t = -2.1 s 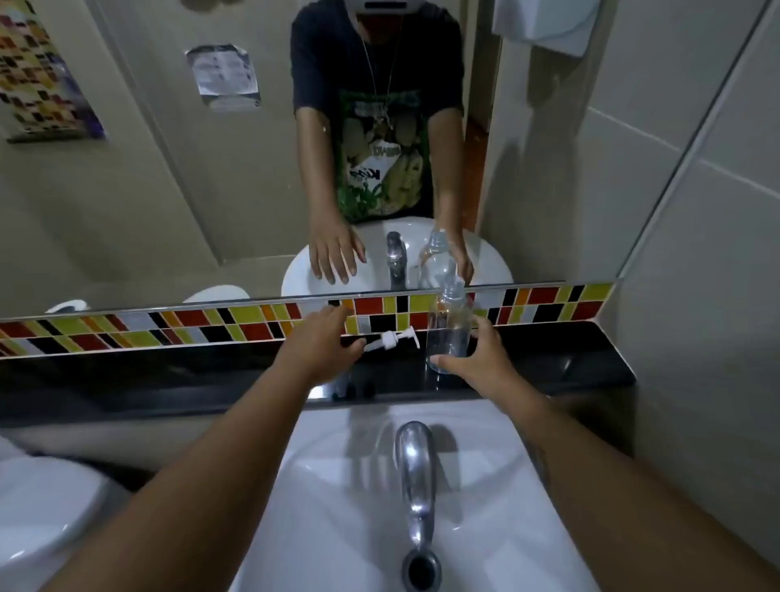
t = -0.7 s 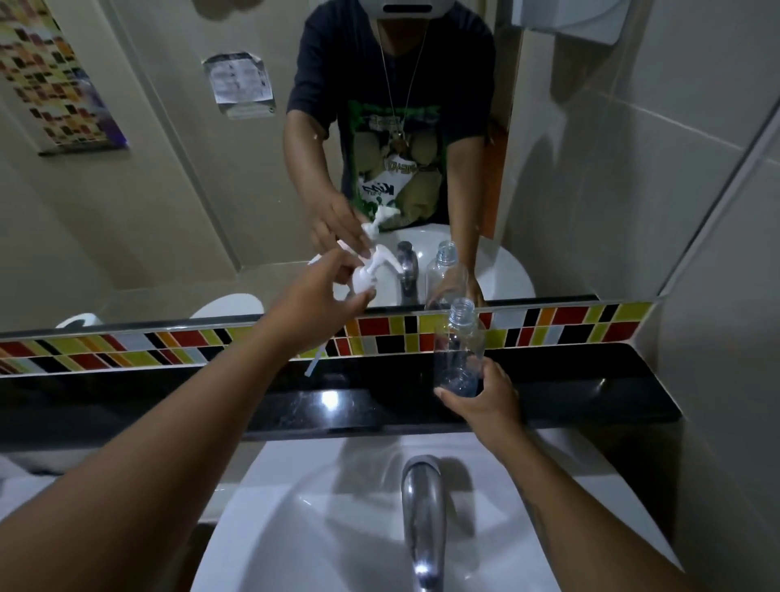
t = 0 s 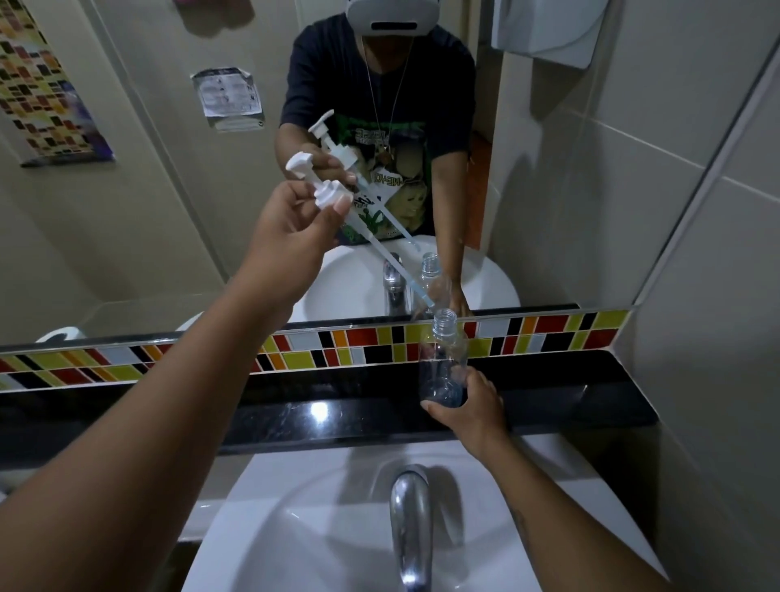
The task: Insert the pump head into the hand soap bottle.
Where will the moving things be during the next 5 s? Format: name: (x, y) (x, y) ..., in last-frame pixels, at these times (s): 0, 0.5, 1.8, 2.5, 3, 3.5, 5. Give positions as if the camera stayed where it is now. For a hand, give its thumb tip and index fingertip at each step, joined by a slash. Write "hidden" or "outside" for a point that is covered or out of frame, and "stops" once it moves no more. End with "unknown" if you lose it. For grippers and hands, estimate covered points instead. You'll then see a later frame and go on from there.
white soap pump head with tube: (331, 197) (371, 210) (445, 313) (441, 308) (436, 310) stops
left hand: (339, 206)/(329, 197) (382, 216)/(375, 210) (451, 329)/(445, 311) (454, 321)/(440, 310) (446, 326)/(435, 315) (451, 322)/(442, 309) (448, 323)/(448, 313)

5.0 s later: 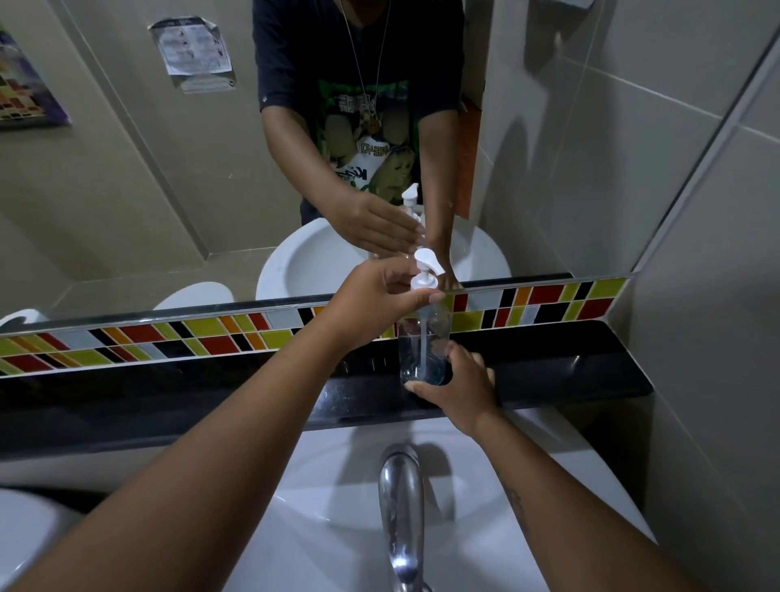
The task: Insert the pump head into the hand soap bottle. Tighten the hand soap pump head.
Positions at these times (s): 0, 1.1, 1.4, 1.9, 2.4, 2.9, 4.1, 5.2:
left hand: (438, 296)/(437, 284) (434, 368)/(418, 305) (442, 369)/(423, 314) (443, 373)/(418, 319) (443, 372)/(421, 327) stops
right hand: (407, 380)/(433, 349) (407, 300)/(415, 261) (405, 296)/(417, 276) (412, 291)/(423, 259) (395, 297)/(426, 269) (402, 291)/(428, 276) (411, 292)/(422, 261) (399, 295)/(421, 264)

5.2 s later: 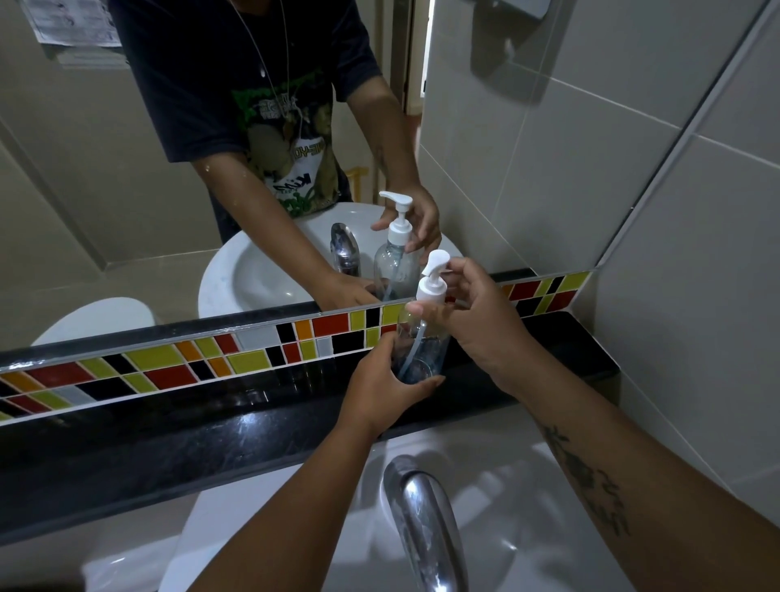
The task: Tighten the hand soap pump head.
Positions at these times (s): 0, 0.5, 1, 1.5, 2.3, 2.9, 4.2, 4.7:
left hand: (444, 376)/(415, 337) (443, 377)/(415, 335) (443, 383)/(409, 334) (438, 382)/(412, 339) (435, 381)/(412, 342) (438, 383)/(412, 339) (437, 385)/(410, 347) (428, 393)/(400, 344)
right hand: (410, 303)/(427, 268) (409, 297)/(425, 280) (417, 300)/(418, 273) (419, 300)/(421, 276) (414, 301)/(419, 276) (413, 319)/(426, 266) (450, 275)/(419, 232) (420, 371)/(427, 311)

